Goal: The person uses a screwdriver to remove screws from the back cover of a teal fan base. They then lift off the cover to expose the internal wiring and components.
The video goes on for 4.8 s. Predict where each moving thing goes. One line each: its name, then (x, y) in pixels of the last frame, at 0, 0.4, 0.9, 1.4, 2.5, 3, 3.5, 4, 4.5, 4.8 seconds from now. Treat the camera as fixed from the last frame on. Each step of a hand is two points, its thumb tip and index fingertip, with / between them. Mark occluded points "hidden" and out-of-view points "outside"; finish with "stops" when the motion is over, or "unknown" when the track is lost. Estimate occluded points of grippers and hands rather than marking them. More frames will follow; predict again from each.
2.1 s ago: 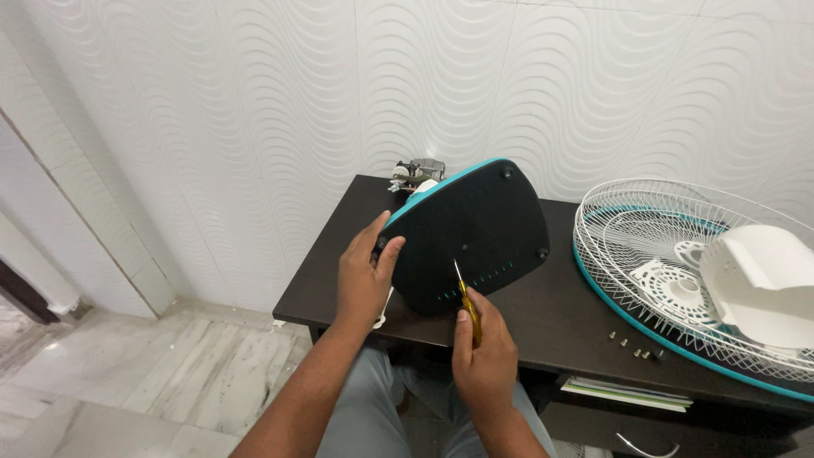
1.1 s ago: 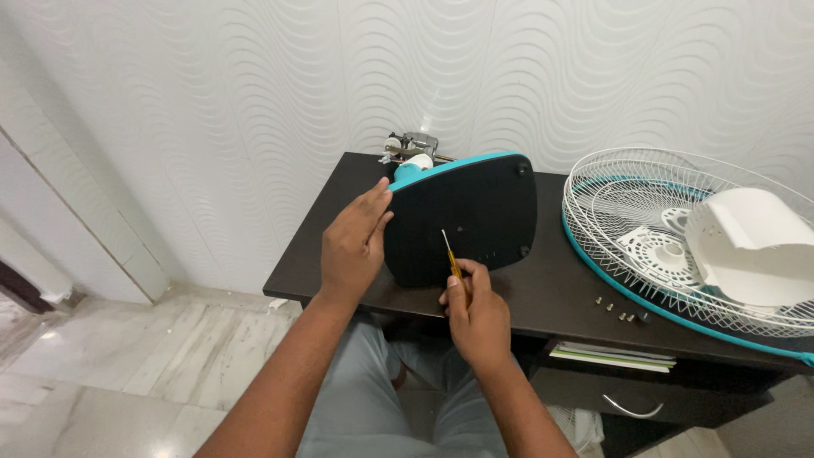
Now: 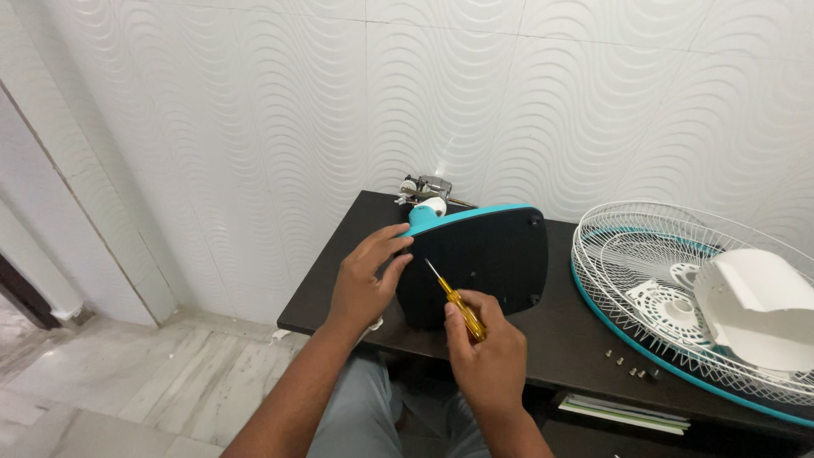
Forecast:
yellow-handled screwdriver: (458, 303) (435, 285) stops
right hand: (451, 306)/(458, 296) (424, 283)/(435, 273) (422, 281)/(432, 273) (420, 279)/(432, 278) stops

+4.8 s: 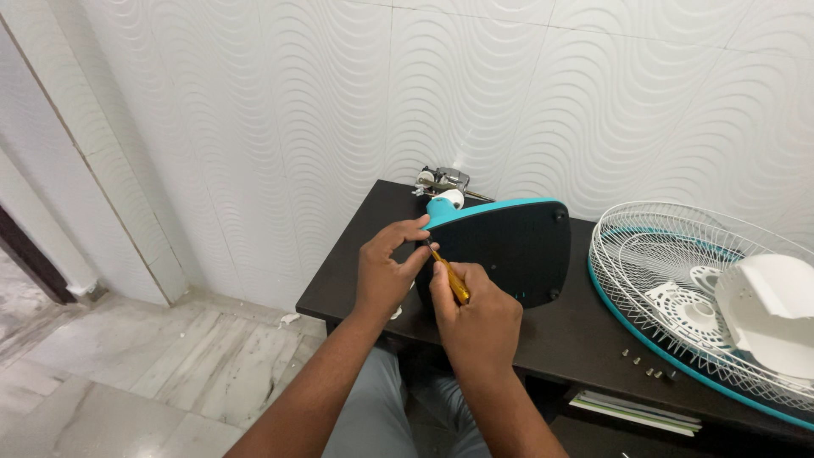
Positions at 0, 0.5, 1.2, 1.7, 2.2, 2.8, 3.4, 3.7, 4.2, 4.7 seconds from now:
yellow-handled screwdriver: (452, 276) (456, 272) (442, 273) (442, 280) (450, 278) (447, 279) (446, 283) (445, 282) (446, 275) (551, 274)
left hand: (430, 247)/(425, 233) (432, 249)/(426, 233) (430, 244)/(425, 236) (429, 243)/(426, 236) (432, 246)/(430, 236) (432, 244)/(432, 233) (432, 249)/(431, 236) (430, 249)/(430, 236) (432, 251)/(431, 239) (465, 294)/(468, 283)
right hand: (438, 267)/(449, 270) (443, 263)/(454, 262) (436, 279)/(438, 263) (431, 278)/(431, 269) (438, 272)/(448, 261) (438, 281)/(435, 266) (441, 295)/(436, 281) (436, 289)/(443, 268) (445, 298)/(436, 283) (511, 306)/(504, 281)

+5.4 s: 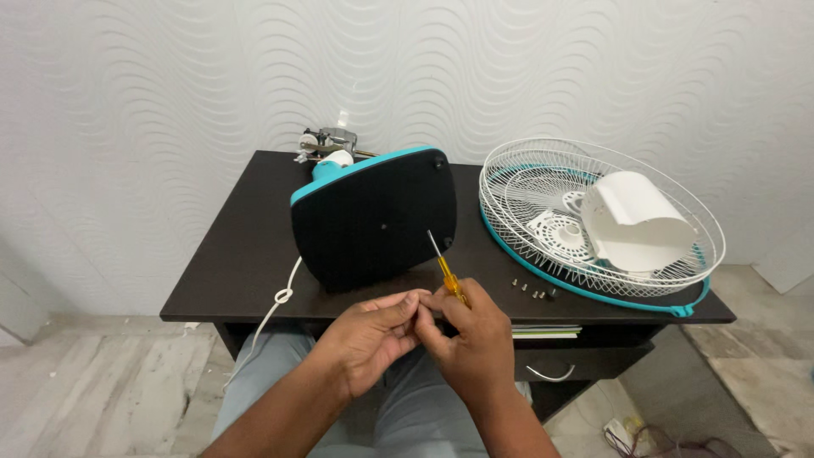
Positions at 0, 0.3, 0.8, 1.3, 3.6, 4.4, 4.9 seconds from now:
teal fan base with black bottom cover: (375, 218) (375, 218) (375, 218) (375, 218) (375, 218) (358, 237) (349, 237)
yellow-handled screwdriver: (448, 274) (479, 285) (617, 282) (610, 276) (471, 247) (470, 240) (461, 247)
black rubber foot with screw: hidden (444, 307) (580, 307) (567, 294) (563, 308) stops
left hand: (410, 291)/(437, 297) (433, 288)/(453, 316) outside/(365, 453) (361, 452)/(357, 442) (379, 413)/(387, 404) (419, 214)/(434, 185) (411, 218)/(427, 202)
right hand: (421, 308)/(425, 294) (446, 316)/(454, 306) (583, 308)/(587, 305) (571, 299)/(578, 288) (436, 273)/(448, 250) (455, 279)/(453, 240) (450, 261)/(463, 241)

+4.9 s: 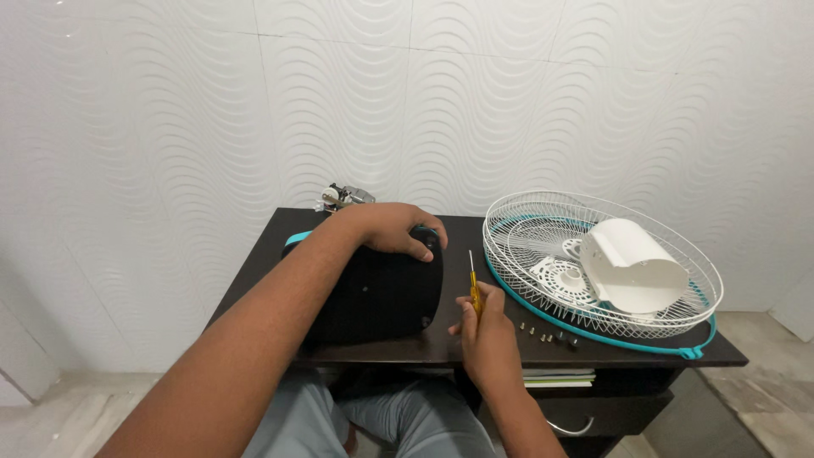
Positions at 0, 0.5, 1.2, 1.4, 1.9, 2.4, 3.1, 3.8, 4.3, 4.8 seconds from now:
yellow-handled screwdriver: (474, 289) (464, 283) (458, 270) (459, 271) stops
right hand: (464, 302)/(476, 284) (456, 282)/(465, 275) (465, 264)/(460, 272) (466, 265)/(458, 269) (464, 269)/(459, 260) (443, 280)/(445, 261) (441, 274)/(450, 265) (444, 272)/(456, 274) (437, 268)/(453, 274) (441, 268)/(453, 267)

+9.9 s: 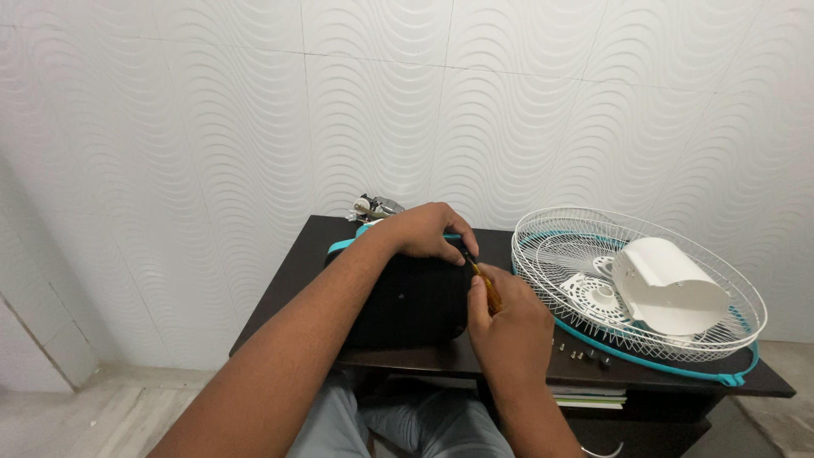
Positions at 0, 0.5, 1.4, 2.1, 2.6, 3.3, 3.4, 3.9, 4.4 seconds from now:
yellow-handled screwdriver: (487, 285) (483, 293) (482, 293) (484, 293) (509, 254) (498, 243) (498, 243) (494, 231) (512, 244)
black rubber foot with screw: (467, 253) (467, 253) (467, 253) (467, 253) (472, 260) (466, 255) (465, 253) (466, 251) (482, 261)
right hand: (476, 278)/(485, 266) (470, 287)/(474, 272) (470, 286)/(479, 275) (472, 287)/(479, 273) (473, 271)/(482, 261) (460, 250)/(469, 265) (459, 251)/(469, 267) (459, 257)/(472, 252) (484, 268)/(489, 261)

